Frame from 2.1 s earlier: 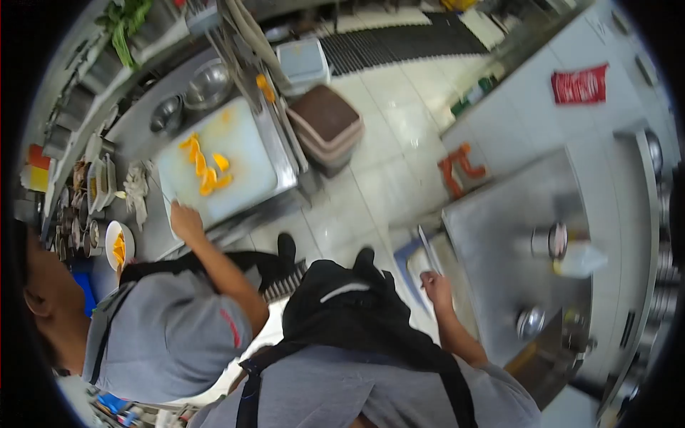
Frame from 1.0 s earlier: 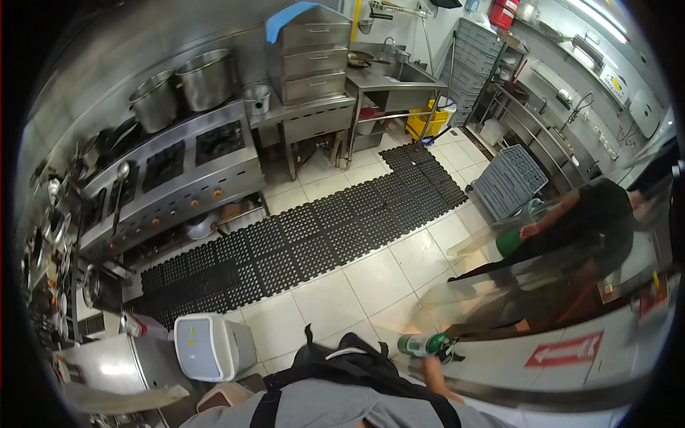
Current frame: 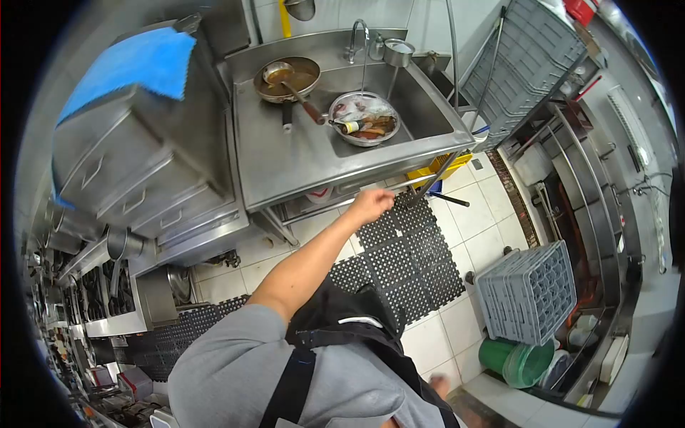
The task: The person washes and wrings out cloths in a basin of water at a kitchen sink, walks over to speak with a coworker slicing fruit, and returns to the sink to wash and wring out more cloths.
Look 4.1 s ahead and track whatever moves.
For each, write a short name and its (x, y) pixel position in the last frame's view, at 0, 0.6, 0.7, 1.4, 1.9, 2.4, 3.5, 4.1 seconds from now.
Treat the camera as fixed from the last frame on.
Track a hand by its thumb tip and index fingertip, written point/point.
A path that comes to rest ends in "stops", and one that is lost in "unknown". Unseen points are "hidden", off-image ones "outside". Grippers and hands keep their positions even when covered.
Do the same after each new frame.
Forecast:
bamboo wok brush: (359, 126) (359, 126) (359, 126) (359, 126) (359, 126) (359, 126) (341, 133) (334, 140)
chrome faucet handle: (351, 52) (349, 57) (346, 59) (343, 65) (346, 61) stops
left hand: (389, 196)/(392, 191) (373, 56)/(361, 46) (372, 60)/(363, 50) (370, 126)/(363, 122) (363, 51)/(365, 53) (367, 104)/(360, 101) (354, 132)/(333, 128) (346, 141)/(325, 137)
right hand: (436, 370)/(435, 372) (485, 232)/(485, 236) (488, 222)/(487, 226) (461, 105)/(459, 106) (464, 111)/(462, 113) (457, 112)/(456, 113) (391, 99)/(389, 101) (376, 103)/(377, 108)

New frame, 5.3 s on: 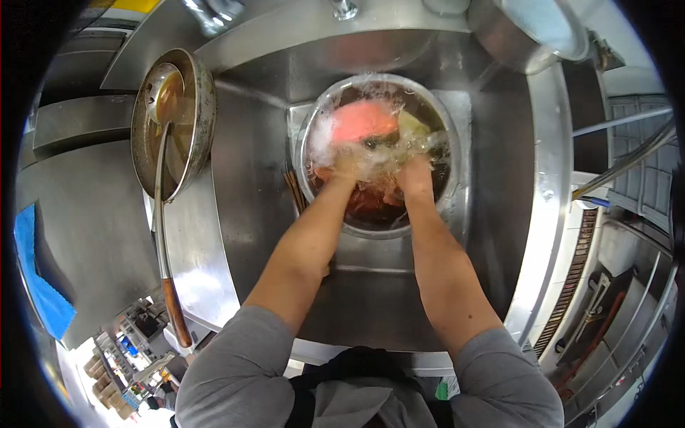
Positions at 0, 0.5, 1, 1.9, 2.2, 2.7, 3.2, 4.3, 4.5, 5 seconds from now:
large pink cloth: (362, 121) (355, 115) (360, 137) (367, 129) (367, 129) (367, 129) (367, 129) (367, 129) (373, 127) (369, 184)
dark gray cloth: (377, 141) (377, 141) (371, 145) (345, 159) (311, 210) (335, 216) (368, 168) (383, 205) (382, 200) (391, 167)
off-white cloth: (407, 144) (368, 169) (406, 152) (410, 154) hidden hidden hidden (411, 123) stops
second pink cloth: (369, 201) (369, 201) (369, 201) (369, 201) hidden hidden hidden hidden hidden (413, 142)
left hand: (373, 165)/(364, 152) (359, 130)/(373, 137) (357, 144)/(355, 111) (354, 160)/(345, 153) (296, 249)/(309, 198) (354, 157)/(355, 154) (345, 175)/(334, 160) (362, 206)/(364, 184) (370, 170)/(373, 129) (364, 147)/(360, 144)
right hand: (393, 162)/(402, 154) (355, 181)/(359, 174) (405, 180)/(410, 151) (405, 188)/(419, 153) (317, 210)/(322, 188) (287, 201)/(294, 199) (415, 173)/(423, 148) (409, 197)/(410, 164) (396, 202)/(396, 165) (403, 143)/(414, 141)

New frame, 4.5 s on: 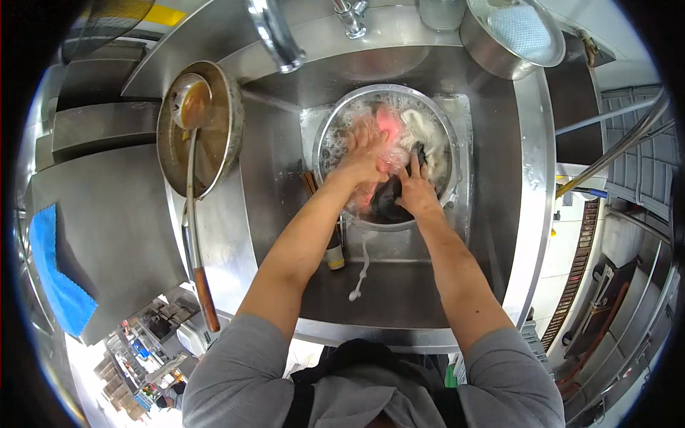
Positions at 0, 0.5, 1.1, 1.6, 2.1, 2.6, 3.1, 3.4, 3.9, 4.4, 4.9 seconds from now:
large pink cloth: (382, 131) (379, 181) (341, 201) (351, 199) (378, 233) (346, 295) (289, 382) hidden (378, 171) (397, 158) (303, 224)
dark gray cloth: (392, 195) (395, 163) stops
second pink cloth: hidden (418, 142) (395, 141) (374, 141) stops
left hand: (381, 168)/(382, 132) (374, 148)/(370, 145) (344, 180)/(329, 174) (359, 185)/(362, 166) (391, 192)/(390, 174) (319, 282)/(305, 237) (349, 246)/(350, 212) (356, 269)/(357, 232) (351, 160)/(350, 154) (373, 180)/(365, 175) (200, 339)/(208, 319)
right hand: (404, 196)/(403, 164) (409, 144)/(418, 141) (374, 196)/(376, 168) (350, 215)/(351, 204) (397, 239)/(400, 207) (420, 274)/(443, 241) unknown

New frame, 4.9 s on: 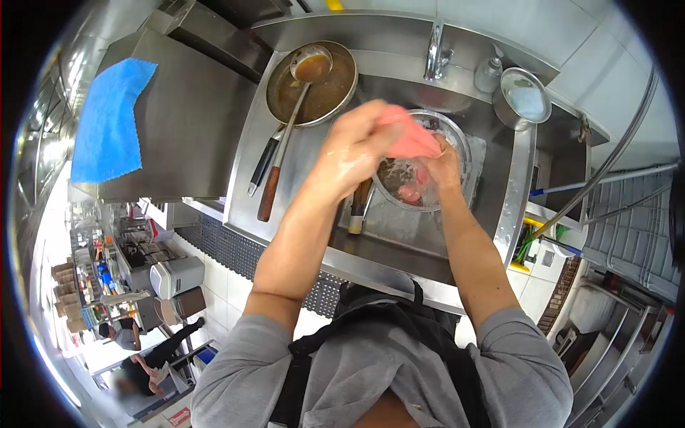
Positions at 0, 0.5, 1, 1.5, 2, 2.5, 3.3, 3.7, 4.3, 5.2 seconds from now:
large pink cloth: (409, 137) (393, 166) (424, 166) (418, 163) (422, 196) (398, 198) (415, 219) (467, 280) (485, 283) (485, 283)
dark gray cloth: (425, 167) (425, 167) (425, 167) (425, 167) (425, 167) (425, 167) (425, 167) (425, 167) (436, 164) (410, 158)
left hand: (393, 129)/(397, 125) (398, 145)/(410, 143) (413, 129)/(425, 124) (423, 161)/(436, 143) (417, 185)/(418, 175) (396, 194)/(422, 202) (413, 219)/(416, 201) (457, 276)/(467, 257) (445, 191)/(451, 177) (401, 128)/(407, 131)
right hand: (417, 148)/(425, 132) (402, 162)/(409, 144) (421, 173)/(443, 138) (422, 146)/(418, 132) (421, 197)/(425, 187) (422, 195)/(404, 175) (413, 223)/(421, 219) (486, 300)/(496, 279) (511, 300)/(521, 281) (438, 154)/(439, 155)

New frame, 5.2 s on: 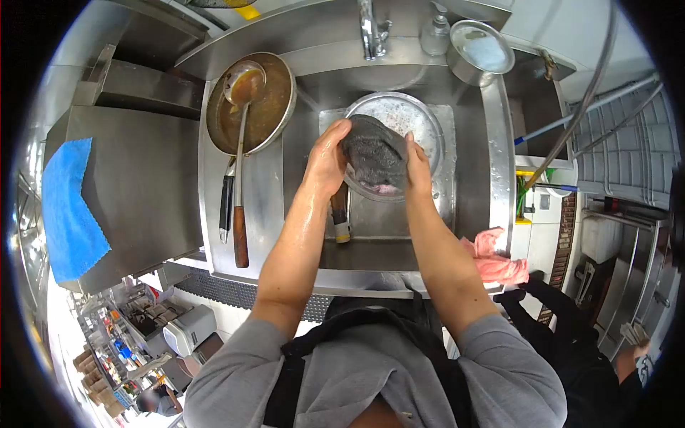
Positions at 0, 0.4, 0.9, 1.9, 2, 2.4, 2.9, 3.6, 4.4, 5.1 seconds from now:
dark gray cloth: (376, 153) (380, 159) (397, 163) (381, 166) (389, 169) (386, 159) (394, 166) (489, 222) (509, 240) (509, 240)
off-white cloth: hidden hidden (407, 154) (407, 154) (407, 154) (407, 154) (407, 154) (407, 154) (416, 170) (401, 173)
left hand: (355, 125)/(363, 124) (374, 145)/(383, 149) (384, 173)/(387, 169) (363, 138)/(377, 136) (377, 135)/(388, 134) (387, 136)/(396, 123) (405, 184)/(399, 156) (473, 234)/(482, 209) (407, 170)/(406, 162) (421, 132)/(414, 126)
right hand: (405, 138)/(407, 138) (391, 136)/(400, 143) (431, 180)/(433, 177) (391, 188)/(397, 158) (399, 199)/(412, 162) (407, 154)/(399, 135) (410, 158)/(407, 153) (497, 233)/(501, 212) (537, 245)/(536, 226) (421, 175)/(428, 159)

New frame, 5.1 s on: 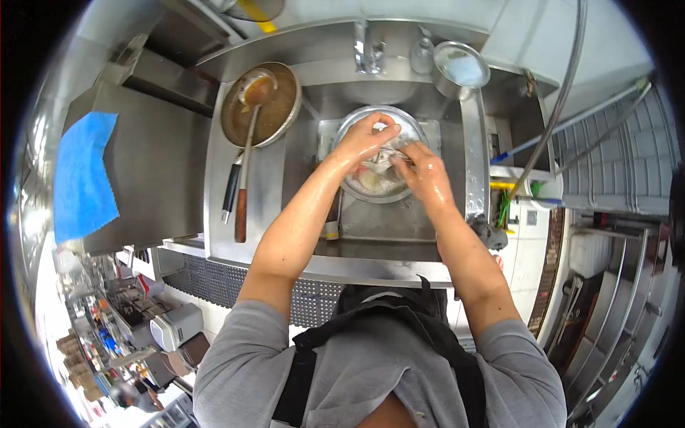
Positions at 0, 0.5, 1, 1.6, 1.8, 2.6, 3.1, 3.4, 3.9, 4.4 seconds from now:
off-white cloth: (380, 160) (375, 156) (376, 175) (386, 176) (380, 162) (354, 170) (394, 162) (378, 175) (471, 207) (475, 204)
second pink cloth: (371, 158) (371, 158) (371, 158) (371, 158) (371, 158) (371, 158) (371, 158) (371, 158) (371, 158) (390, 158)
left hand: (398, 129)/(393, 127) (395, 135)/(395, 121) (355, 163)/(352, 160) (393, 169)/(395, 168) (391, 143)/(392, 144) (347, 143)/(362, 143) (401, 132)/(399, 136) (394, 140)/(393, 143) (457, 203)/(455, 191) (384, 169)/(383, 161)
right hand: (396, 163)/(402, 151) (396, 148)/(398, 138) (430, 153)/(427, 133) (418, 217)/(417, 206) (427, 202)/(430, 187) (364, 179)/(368, 150) (386, 169)/(392, 156) (372, 174)/(372, 166) (487, 211)/(492, 196) (510, 225)/(514, 215)

